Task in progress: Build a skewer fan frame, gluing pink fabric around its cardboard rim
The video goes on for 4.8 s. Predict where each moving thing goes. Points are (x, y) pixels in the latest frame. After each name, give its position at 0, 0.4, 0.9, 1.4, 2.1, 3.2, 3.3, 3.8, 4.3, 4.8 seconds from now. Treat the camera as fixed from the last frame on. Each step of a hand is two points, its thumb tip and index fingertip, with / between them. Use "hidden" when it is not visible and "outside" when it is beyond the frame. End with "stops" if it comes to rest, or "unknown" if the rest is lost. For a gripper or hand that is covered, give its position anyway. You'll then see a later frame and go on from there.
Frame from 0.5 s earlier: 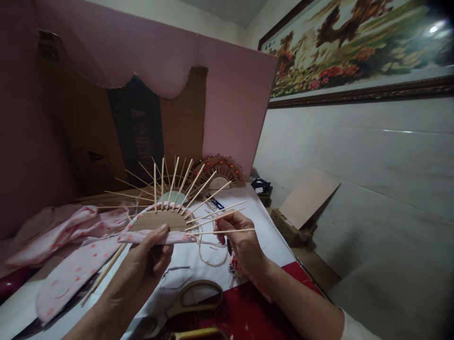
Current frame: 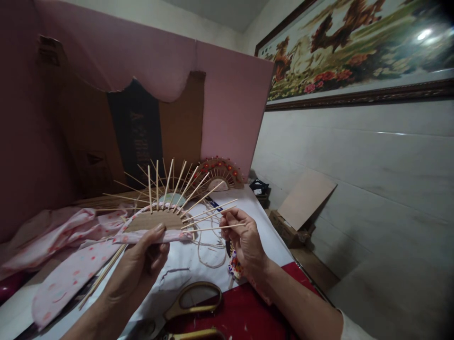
cardboard fan frame with skewers and pink fabric rim: (156, 223) (157, 224) (157, 224) (177, 215) (203, 221) (197, 234) (196, 236) (191, 241) stops
thin bamboo skewer: hidden hidden hidden hidden (148, 233) (133, 225) (133, 226) (144, 231) stops
left hand: (167, 228)/(158, 238) (169, 228)/(160, 241) (166, 228)/(162, 237) (179, 236)/(175, 235) (179, 234)/(179, 239) (164, 225)/(165, 224) (165, 225)/(167, 227) (171, 229)/(168, 237) stops
right hand: (226, 214)/(224, 215) (225, 218)/(226, 216) (198, 242)/(194, 235) (201, 220)/(201, 225) (201, 227)/(196, 239) (193, 239)/(190, 257) (191, 243)/(187, 259) (188, 249)/(185, 266) (187, 252)/(183, 268) (186, 253)/(182, 270)

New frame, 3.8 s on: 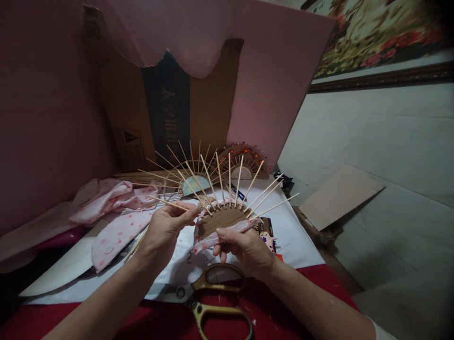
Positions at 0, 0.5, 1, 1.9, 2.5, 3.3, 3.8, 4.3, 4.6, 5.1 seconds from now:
cardboard fan frame with skewers and pink fabric rim: (221, 223) (220, 224) (219, 225) (219, 224) (220, 221) (222, 220) (220, 221) (222, 221) (221, 221) (216, 212)
left hand: (202, 208)/(198, 215) (204, 210)/(197, 216) (203, 211)/(197, 217) (204, 211)/(199, 208) (204, 210)/(200, 209) (196, 203)/(200, 206) (192, 201)/(197, 208) (199, 204)/(201, 210) (204, 210)/(206, 223) (201, 207)/(204, 208)
right hand: (218, 229)/(214, 245) (218, 232)/(213, 247) (216, 233)/(211, 249) (216, 232)/(211, 251) (217, 230)/(215, 249) (220, 228)/(217, 245) (221, 229)/(220, 247) (221, 228)/(219, 244) (220, 230)/(221, 244) (240, 218)/(234, 222)

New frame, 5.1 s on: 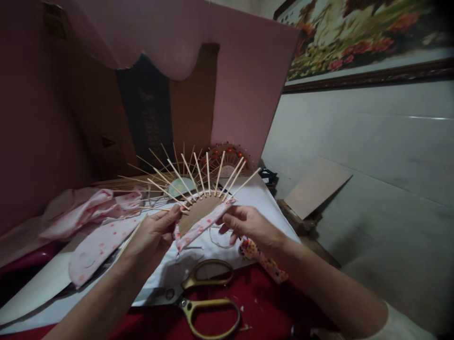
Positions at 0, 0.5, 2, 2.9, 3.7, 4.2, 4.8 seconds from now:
cardboard fan frame with skewers and pink fabric rim: (200, 212) (198, 210) (206, 226) (203, 233) (204, 236) (204, 233) (202, 232)
floral-patterned hot glue gun: (260, 257) (258, 248) (237, 231) (233, 222) (229, 213) (225, 210) (229, 214)
thin bamboo skewer: (164, 208) (160, 207) (170, 217) (171, 217) (173, 216) (172, 214) (169, 216)
left hand: (185, 210)/(188, 210) (181, 207)/(180, 210) (194, 215)/(198, 226) (194, 218)/(194, 234) (196, 221)/(199, 229) (196, 218)/(198, 228) (193, 216)/(194, 225)
right hand: (222, 216)/(218, 220) (261, 258)/(258, 249) (226, 238)/(220, 261) (229, 226)/(228, 243) (225, 224)/(233, 240) (222, 225)/(238, 240) (221, 227)/(244, 253)

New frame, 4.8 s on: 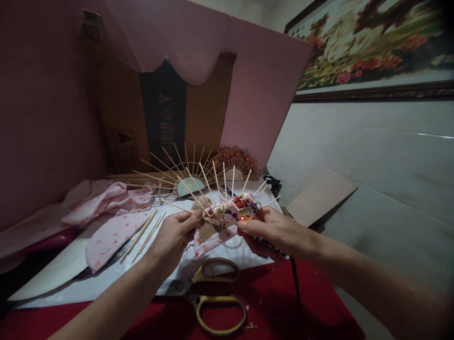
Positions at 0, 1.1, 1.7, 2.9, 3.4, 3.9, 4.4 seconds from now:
floral-patterned hot glue gun: (243, 212) (238, 216) (238, 216) (236, 218) (234, 219) (236, 216) (236, 215)
right hand: (235, 223)/(257, 248) (231, 230)/(249, 254) (231, 230)/(248, 253) (228, 232)/(247, 255) (228, 235)/(246, 257) (230, 232)/(247, 256) (230, 231)/(246, 254)

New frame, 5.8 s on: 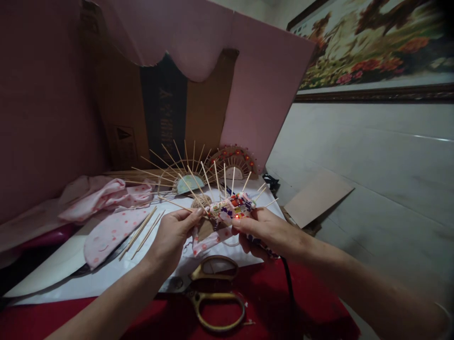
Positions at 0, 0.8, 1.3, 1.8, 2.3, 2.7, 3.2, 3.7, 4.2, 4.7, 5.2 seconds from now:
cardboard fan frame with skewers and pink fabric rim: (213, 227) (214, 227) (214, 226) (214, 227) (215, 227) (218, 221) (212, 213) (212, 214) (217, 213) (223, 218) (223, 219)
floral-patterned hot glue gun: (238, 210) (238, 205) (237, 202) (237, 202) (240, 202) (263, 183) (283, 201) (261, 240) (266, 246) stops
left hand: (207, 210)/(207, 219) (208, 211)/(211, 218) (208, 212)/(210, 218) (207, 211)/(208, 218) (208, 210)/(208, 219) (205, 208)/(203, 222) (201, 205)/(198, 213) (203, 205)/(199, 216) (203, 203)/(203, 211) (208, 208)/(209, 220) (208, 210)/(210, 220)
right hand: (229, 220)/(244, 243) (234, 216)/(239, 230) (235, 214)/(244, 227) (234, 216)/(244, 229) (233, 215)/(241, 227) (253, 193)/(250, 213) (278, 214)/(278, 226) (267, 254)/(267, 246) (230, 223)/(220, 226) (222, 217)/(225, 230) (224, 218)/(225, 232)

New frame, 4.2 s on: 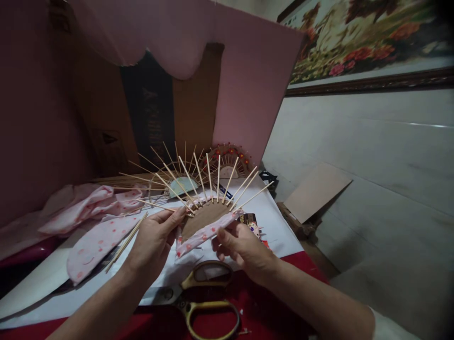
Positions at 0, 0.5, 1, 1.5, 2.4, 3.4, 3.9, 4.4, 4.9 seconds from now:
cardboard fan frame with skewers and pink fabric rim: (204, 218) (212, 223) (212, 224) (212, 226) (215, 226) (215, 225) (215, 226) (209, 221) (205, 217)
thin bamboo skewer: (165, 209) (171, 213) (171, 213) (172, 214) (174, 214) (175, 213) (174, 214) (167, 213) (162, 210)
left hand: (190, 208)/(190, 216) (195, 213)/(196, 226) (196, 215)/(198, 226) (195, 215)/(198, 224) (194, 213)/(196, 219) (196, 213)/(196, 218) (196, 215)/(196, 218) (188, 211)/(190, 213) (186, 208)/(187, 209)
right hand: (218, 229)/(210, 232) (211, 222)/(215, 235) (213, 223)/(215, 237) (214, 223)/(209, 231) (216, 225)/(211, 229) (218, 224)/(217, 237) (219, 226)/(213, 232) (219, 231)/(210, 242) (222, 223)/(217, 236)

